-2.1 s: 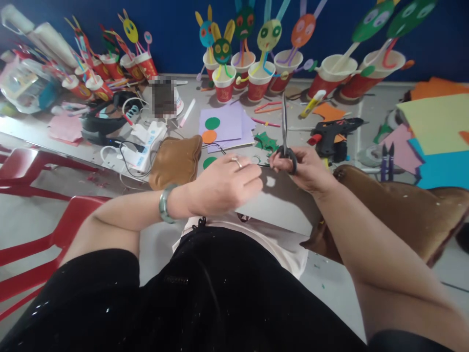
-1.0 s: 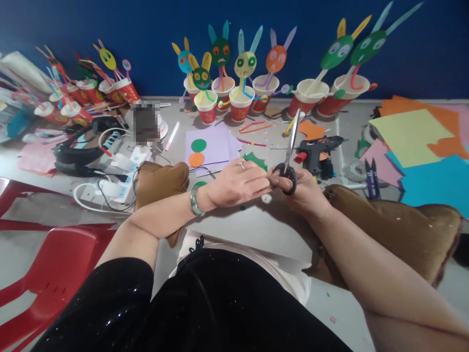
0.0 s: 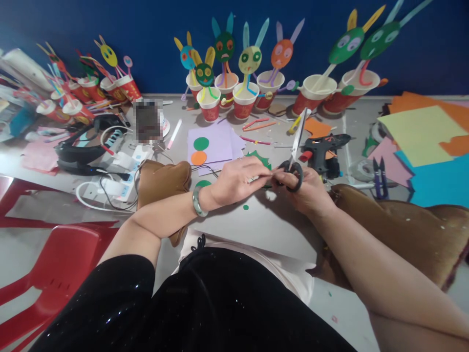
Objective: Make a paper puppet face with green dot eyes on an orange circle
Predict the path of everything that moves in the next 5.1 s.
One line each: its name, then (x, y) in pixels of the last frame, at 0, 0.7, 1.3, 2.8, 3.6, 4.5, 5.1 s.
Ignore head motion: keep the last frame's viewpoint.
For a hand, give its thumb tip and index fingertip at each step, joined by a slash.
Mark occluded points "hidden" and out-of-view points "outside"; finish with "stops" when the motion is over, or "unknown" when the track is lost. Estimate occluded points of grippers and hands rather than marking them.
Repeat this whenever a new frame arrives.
black-handled scissors: (294, 157) (290, 161) (289, 162) (267, 175) stops
small green paper dot: hidden (271, 174) (271, 174) (263, 156) stops
left hand: (270, 175)/(267, 178) (279, 173)/(266, 177) (282, 180)/(266, 178) (271, 150)/(257, 162) stops
right hand: (270, 172)/(272, 178) (262, 176)/(275, 179) (261, 179)/(275, 181) (261, 194)/(262, 198) stops

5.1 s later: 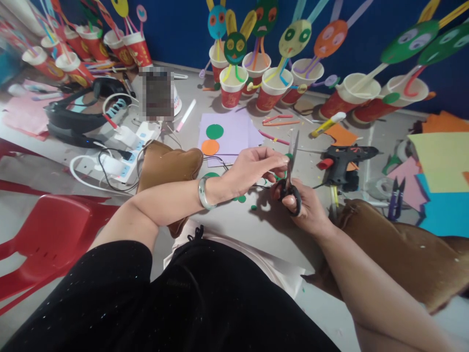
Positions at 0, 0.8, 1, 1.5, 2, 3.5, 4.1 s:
right hand: (283, 198)/(278, 202) (285, 202)/(285, 202) (285, 203)/(286, 204) (290, 206)/(290, 207) (294, 209)/(298, 209) stops

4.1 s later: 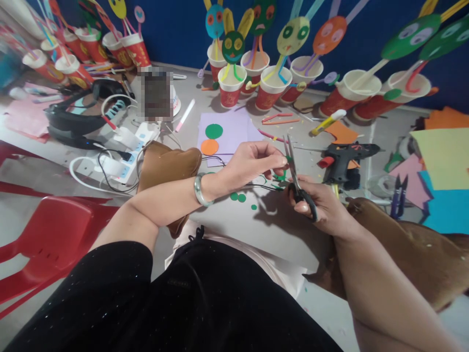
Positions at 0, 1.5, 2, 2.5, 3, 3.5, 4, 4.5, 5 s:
black-handled scissors: (295, 180) (321, 166) (321, 166) (318, 166) (330, 163) (350, 157) (343, 158) (341, 160) (338, 158)
small green paper dot: (289, 160) (290, 181) (290, 181) (290, 183) hidden hidden hidden hidden hidden
left hand: (299, 157)/(277, 163) (290, 176)/(285, 182) (296, 183)/(285, 185) (289, 177)/(283, 184) (285, 180)/(278, 185) (271, 204)/(269, 210) (255, 210)/(249, 213) (252, 197)/(250, 200) (249, 199)/(248, 204)
right hand: (295, 208)/(297, 207) (286, 181)/(296, 186) (287, 181)/(296, 186) (286, 180)/(293, 185) (295, 175)/(301, 178) (313, 157)/(320, 168) (307, 157)/(312, 168) (305, 158)/(311, 168) (302, 159)/(310, 169)

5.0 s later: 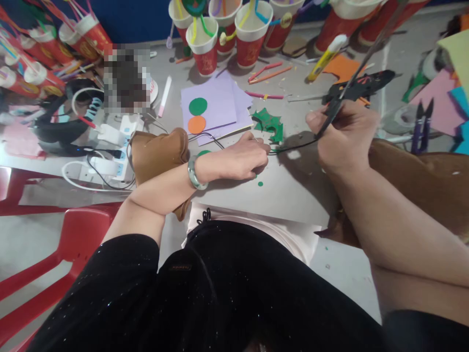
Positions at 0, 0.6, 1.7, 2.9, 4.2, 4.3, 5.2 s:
black-handled scissors: (340, 99) (332, 99) (310, 116) (284, 135) (286, 135) stops
small green paper dot: hidden hidden (285, 136) (281, 110) (279, 108) stops
left hand: (248, 170)/(248, 176) (265, 164)/(264, 166) (292, 137)/(277, 140) (291, 97)/(269, 125) (291, 105)/(268, 123) (291, 106)/(267, 124) (290, 97)/(262, 121)
right hand: (298, 112)/(309, 121) (288, 119)/(301, 126) (275, 140)/(288, 140) (272, 161)/(277, 161) (280, 160)/(284, 162) stops

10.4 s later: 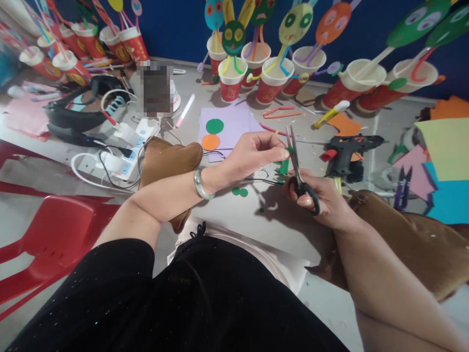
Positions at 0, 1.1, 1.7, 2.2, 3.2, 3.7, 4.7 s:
left hand: (307, 152)/(278, 155) (311, 154)/(280, 154) (309, 151)/(280, 153) (302, 131)/(279, 152) (308, 154)/(279, 154) (308, 148)/(280, 150) (305, 149)/(278, 151)

